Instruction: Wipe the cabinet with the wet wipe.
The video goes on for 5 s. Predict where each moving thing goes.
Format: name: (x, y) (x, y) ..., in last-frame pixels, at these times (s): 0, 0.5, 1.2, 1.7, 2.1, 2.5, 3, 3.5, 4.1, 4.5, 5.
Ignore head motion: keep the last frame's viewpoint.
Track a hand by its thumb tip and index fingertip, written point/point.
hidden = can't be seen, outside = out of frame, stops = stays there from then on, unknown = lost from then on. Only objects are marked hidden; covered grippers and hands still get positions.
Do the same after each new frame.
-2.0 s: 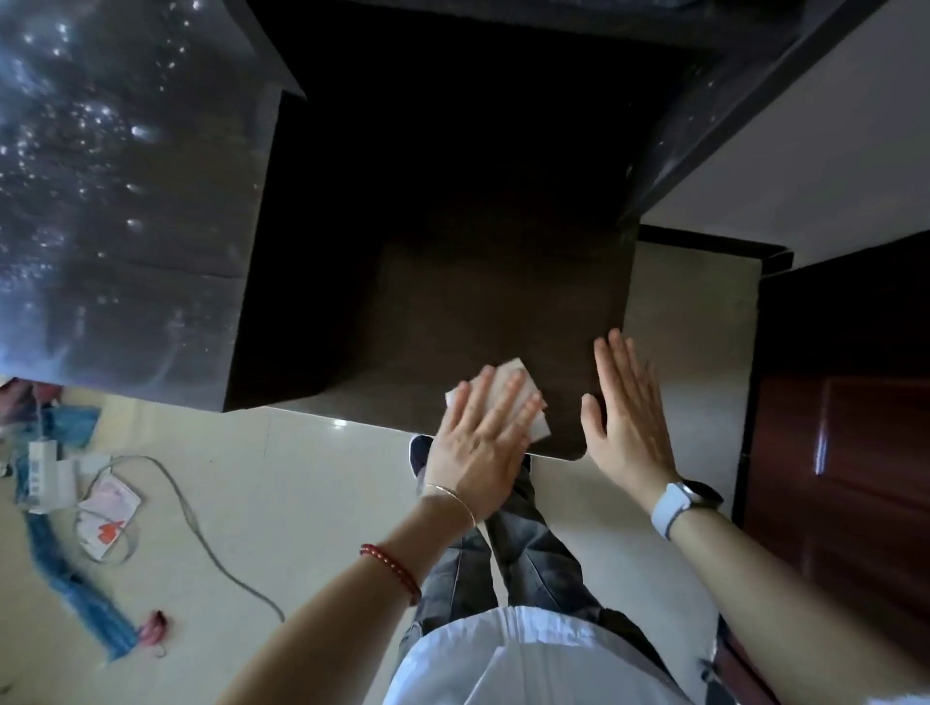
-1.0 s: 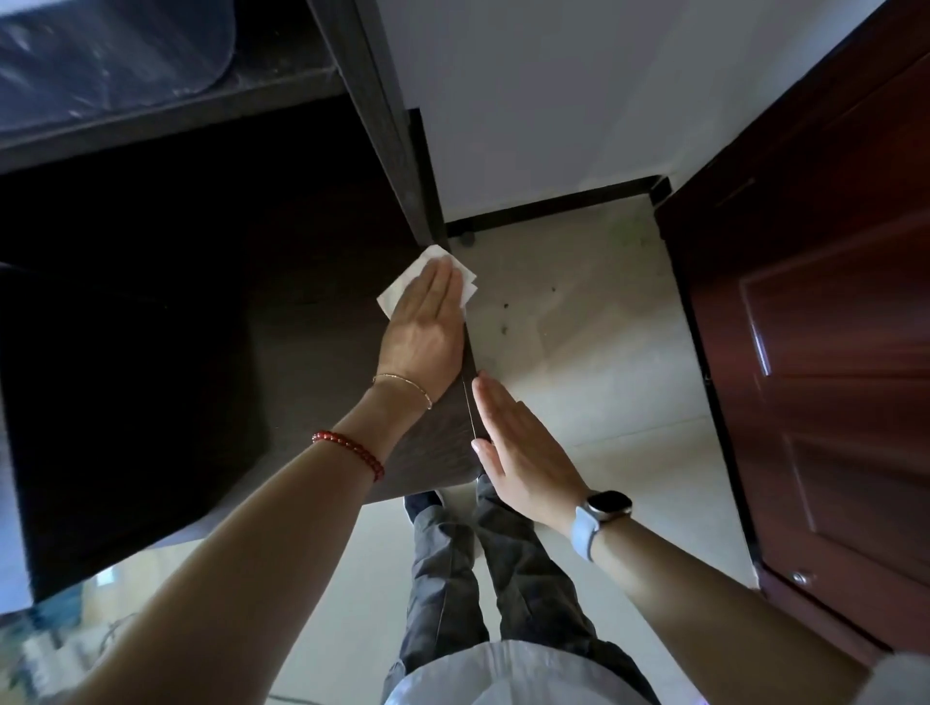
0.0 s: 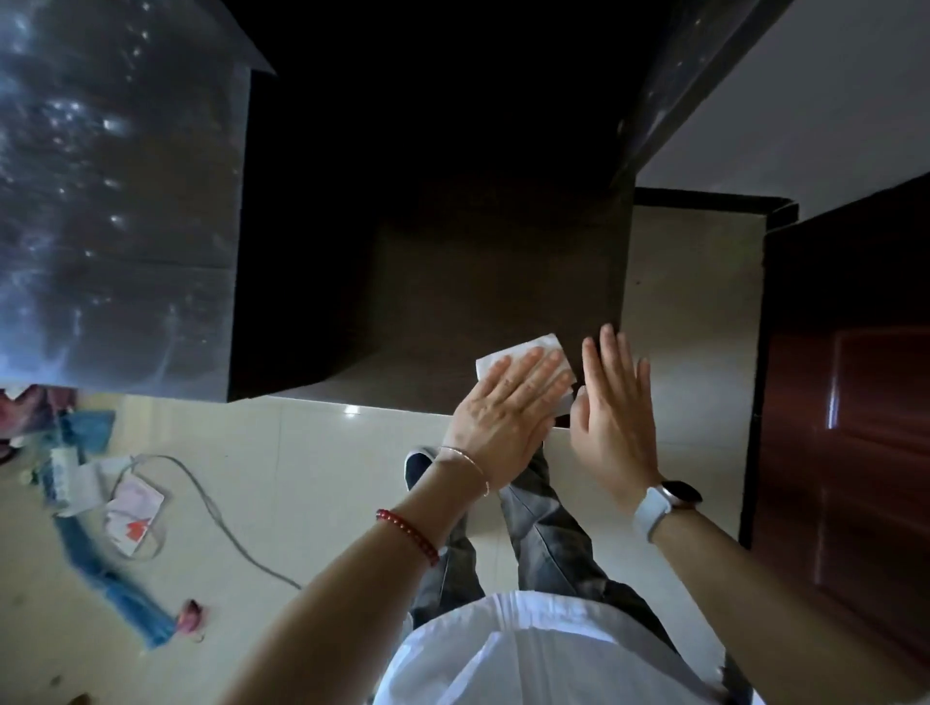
white wet wipe: (525, 369) (324, 392) (355, 386) (485, 329) (575, 348) (475, 393) (246, 467) (10, 283) (170, 106) outside outside
left hand: (543, 413)/(554, 370) (338, 432)/(353, 387) (383, 431)/(382, 379) (524, 376)/(527, 314) (590, 382)/(619, 337) (464, 420)/(507, 395) (213, 410)/(206, 501) outside outside outside outside
right hand: (585, 387)/(589, 341) (428, 404)/(441, 354) (463, 423)/(451, 370) (587, 433)/(578, 385) (642, 440)/(642, 393) (611, 452)/(603, 407) (253, 496)/(267, 465) (52, 243)/(46, 243) (105, 169)/(187, 144) outside outside

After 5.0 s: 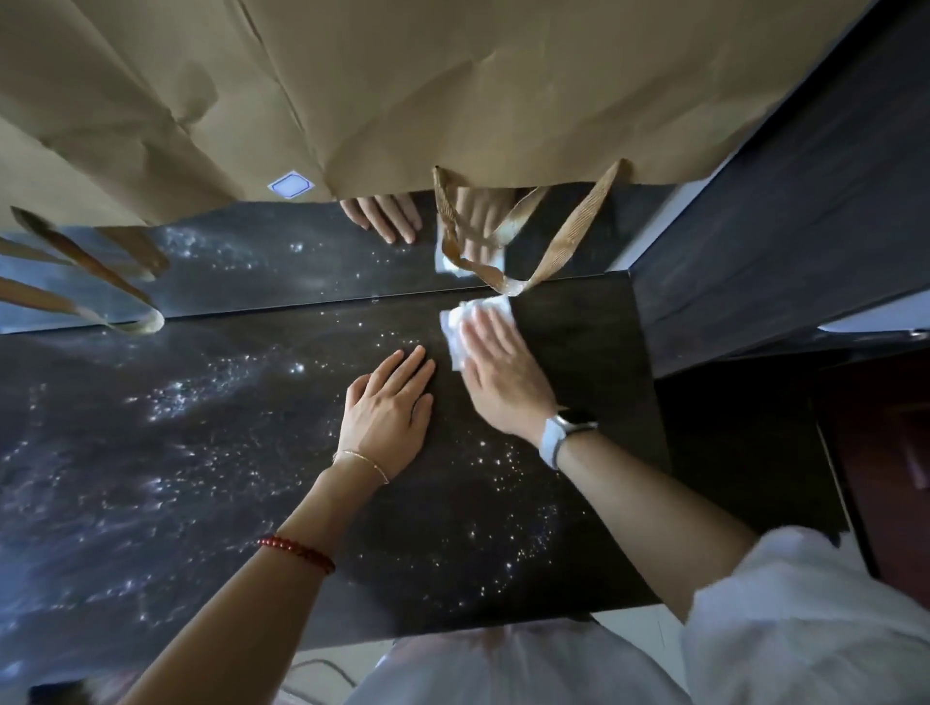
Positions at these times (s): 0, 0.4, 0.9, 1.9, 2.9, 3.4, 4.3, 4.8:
white wet wipe: (477, 329) (539, 343) (481, 432) (566, 528) (600, 568) (647, 520) (283, 612) (349, 546)
left hand: (433, 393)/(431, 358) (426, 390)/(429, 363) (426, 399)/(428, 357) (436, 393)/(430, 355) (532, 487)/(519, 449) (420, 593)/(401, 541) (227, 657)/(180, 611) (228, 601)/(202, 549)
right hand: (469, 356)/(474, 324) (528, 375)/(530, 337) (485, 475)/(466, 427) (578, 567)/(552, 520) (610, 615)/(578, 561) (611, 553)/(623, 501) (272, 665)/(270, 606) (344, 593)/(342, 532)

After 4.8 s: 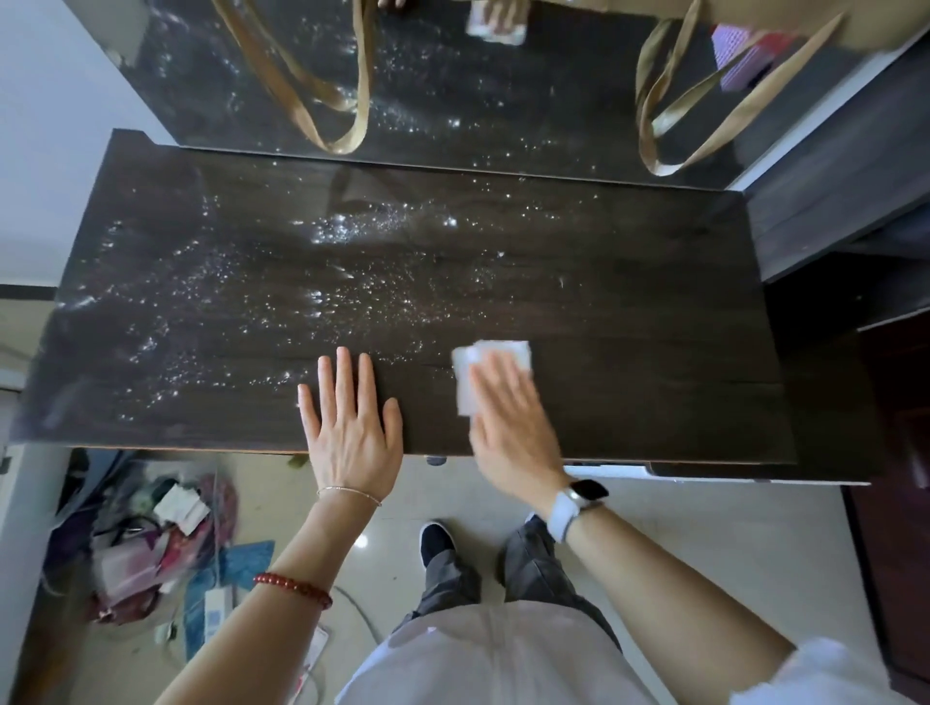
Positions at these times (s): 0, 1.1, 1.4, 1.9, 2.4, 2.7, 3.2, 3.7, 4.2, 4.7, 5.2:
white wet wipe: (491, 374) (536, 341) (615, 198) (600, 211) (470, 192) (511, 195) (493, 184) (641, 194) (479, 220) (522, 245) (476, 239)
left hand: (387, 396)/(356, 358) (444, 390)/(384, 380) stops
right hand: (486, 410)/(481, 365) (556, 370)/(523, 339) (603, 220)/(606, 190) (588, 237)/(595, 201) (455, 215)/(454, 186) (510, 213)/(503, 181) (484, 198)/(490, 190) (627, 210)/(626, 199) (476, 246)/(462, 217) (526, 276)/(515, 250) (476, 273)/(469, 238)

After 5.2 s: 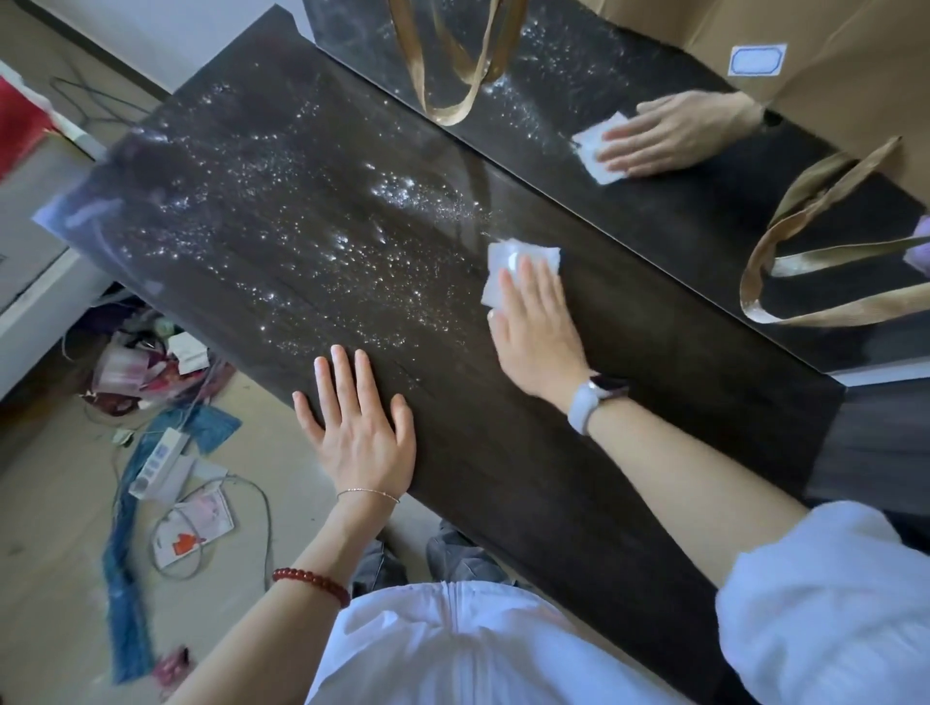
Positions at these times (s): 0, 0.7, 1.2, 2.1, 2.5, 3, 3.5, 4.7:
white wet wipe: (520, 273) (430, 345) (394, 370) (393, 395) (307, 337) (323, 378) (120, 245) (350, 367)
left hand: (389, 393)/(353, 353) (320, 389)/(276, 351) (306, 384)/(247, 357) (411, 406)/(401, 358) (321, 352)/(313, 299) (333, 392)/(335, 339) (122, 255)/(120, 217) (342, 400)/(378, 370)
right hand: (498, 306)/(517, 269) (446, 374)/(432, 343) (411, 405)/(395, 369) (532, 465)/(561, 433) (517, 476)/(569, 461) (438, 419)/(491, 397) (353, 359)/(416, 351) (433, 431)/(463, 388)

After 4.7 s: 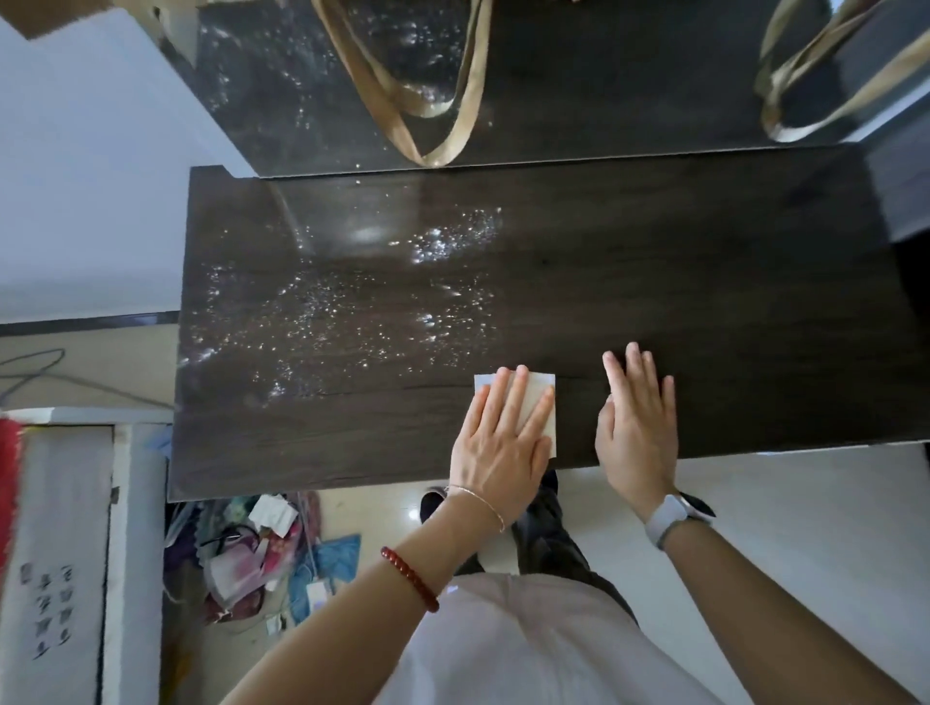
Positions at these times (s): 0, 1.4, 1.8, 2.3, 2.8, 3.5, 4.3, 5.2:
white wet wipe: (516, 408) (254, 346) (404, 329) (498, 289) (312, 288) (224, 236) (365, 239) (465, 218)
left hand: (539, 436)/(535, 393) (283, 352)/(252, 312) (436, 347)/(415, 299) (526, 311)/(509, 276) (342, 299)/(316, 258) (253, 241)/(220, 203) (395, 251)/(373, 210) (498, 239)/(473, 196)
right hand: (612, 404)/(611, 355) (517, 393)/(536, 355) (558, 375)/(561, 339) (593, 358)/(591, 324) (504, 356)/(525, 322) (469, 342)/(500, 313) (510, 344)/(507, 312) (562, 336)/(550, 304)

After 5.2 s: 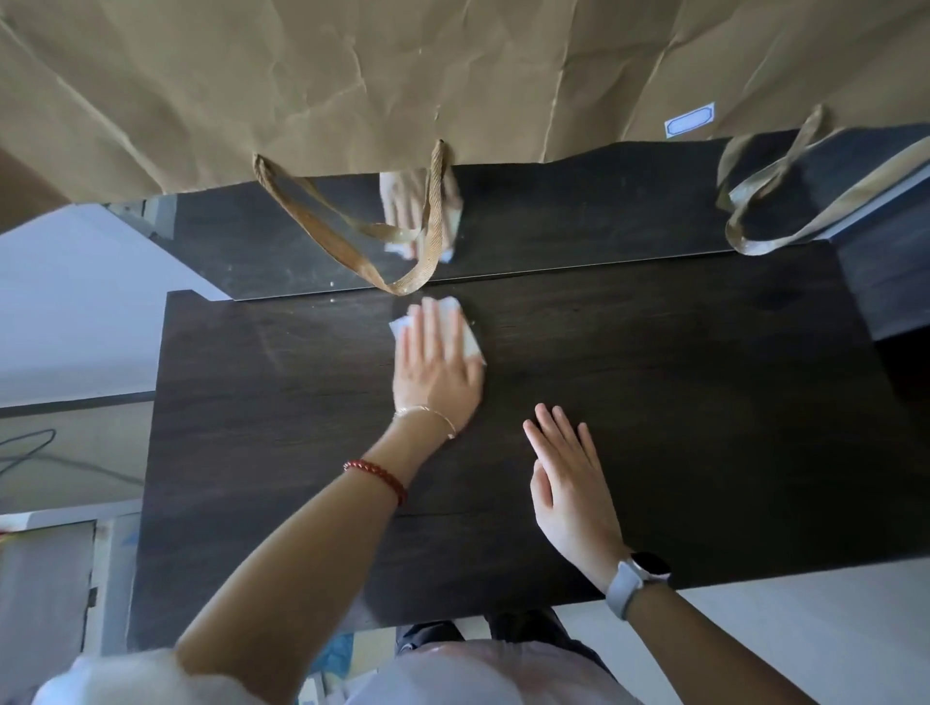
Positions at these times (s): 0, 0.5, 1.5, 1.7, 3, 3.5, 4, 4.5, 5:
white wet wipe: (437, 333) (489, 375) (607, 411) (585, 388) (371, 369) (475, 313) (358, 316) (365, 304) (195, 313)
left hand: (471, 354)/(446, 309) (512, 398)/(514, 366) (478, 456)/(489, 423) (346, 461)/(333, 428) (259, 470)/(235, 429) (210, 415)/(147, 383) (206, 413)/(143, 379) (205, 410)/(143, 379) (191, 426)/(154, 385)
right hand: (540, 457)/(527, 419) (573, 436)/(560, 400) (605, 399)/(603, 380) (589, 400)/(590, 388) (411, 413)/(374, 378) (469, 354)/(478, 316) (363, 360)/(362, 315) (373, 342)/(370, 299) (212, 341)/(201, 304)

